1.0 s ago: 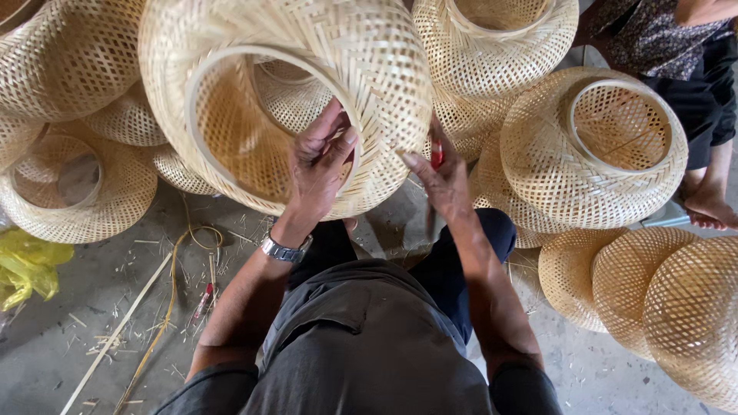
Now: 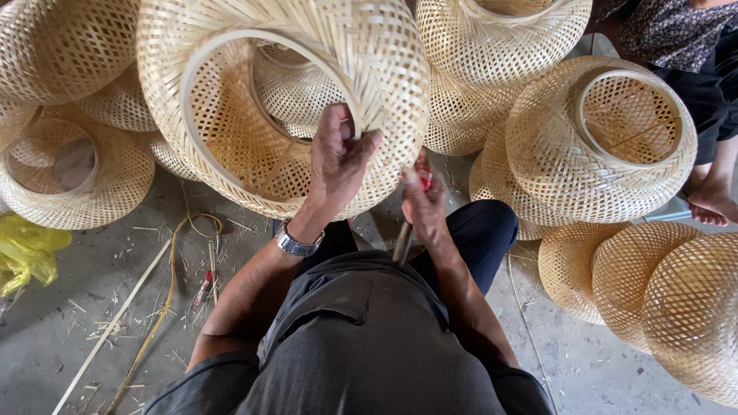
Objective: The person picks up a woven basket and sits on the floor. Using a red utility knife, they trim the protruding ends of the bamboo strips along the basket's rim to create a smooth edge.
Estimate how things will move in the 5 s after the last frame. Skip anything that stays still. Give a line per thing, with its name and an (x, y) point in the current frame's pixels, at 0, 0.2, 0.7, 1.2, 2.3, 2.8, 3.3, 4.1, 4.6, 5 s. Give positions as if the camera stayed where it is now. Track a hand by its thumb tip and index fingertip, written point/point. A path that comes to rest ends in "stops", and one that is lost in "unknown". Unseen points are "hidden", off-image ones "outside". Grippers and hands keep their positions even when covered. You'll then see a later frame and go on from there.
woven bamboo basket: (284, 98) (286, 97) (284, 96) (275, 99) (275, 100) (271, 99) (267, 94) (261, 97) (259, 94) (277, 95)
red utility knife: (420, 194) (422, 217) (440, 173) (416, 159) (414, 155) (401, 157) (391, 151) (390, 148) (387, 145) (459, 149)
left hand: (376, 129)/(363, 113) (382, 133)/(371, 103) (376, 134)/(369, 109) (382, 141)/(374, 112) (389, 145)/(379, 103) (364, 139)/(370, 109) (356, 128)/(359, 95) (354, 123)/(354, 93) (357, 126)/(355, 92) (352, 128)/(354, 101)
right hand: (410, 172)/(413, 153) (435, 181)/(420, 181) (434, 179)/(442, 162) (410, 166)/(423, 134) (410, 166)/(414, 132) (405, 167)/(413, 142) (402, 166)/(404, 130) (407, 163)/(402, 129) (398, 158)/(402, 126) (431, 140)/(447, 116)

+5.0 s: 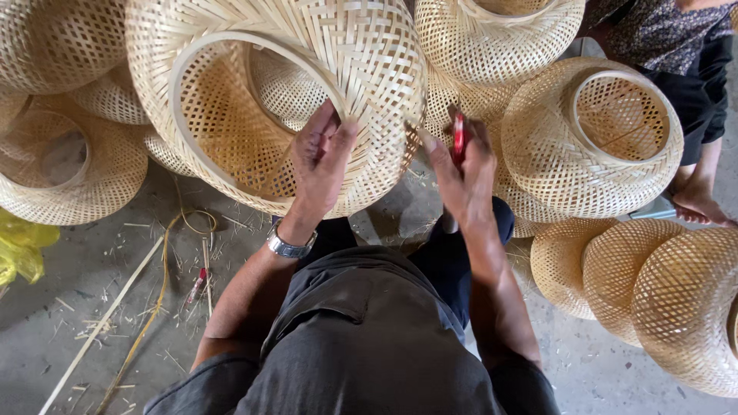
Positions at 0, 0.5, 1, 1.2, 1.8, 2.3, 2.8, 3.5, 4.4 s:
woven bamboo basket: (277, 92) (294, 87) (302, 90) (304, 93) (316, 100) (321, 103) (321, 102) (322, 98) (279, 86)
red utility knife: (457, 148) (434, 157) (452, 142) (441, 135) (429, 168) (439, 154) (431, 146) (464, 136) (444, 152)
left hand: (352, 125)/(353, 99) (363, 118)/(360, 107) (374, 137)/(363, 108) (374, 140)/(365, 110) (371, 163)/(366, 131) (372, 164)/(366, 128) (373, 162)/(364, 139) (315, 82)/(344, 79) (352, 102)/(356, 92)
right hand: (430, 138)/(445, 115) (396, 158)/(432, 109) (422, 120)/(422, 108) (430, 118)/(409, 115) (428, 136)/(400, 122) (423, 147)/(408, 146) (419, 148)/(404, 145) (430, 138)/(447, 82) (410, 144)/(436, 106)

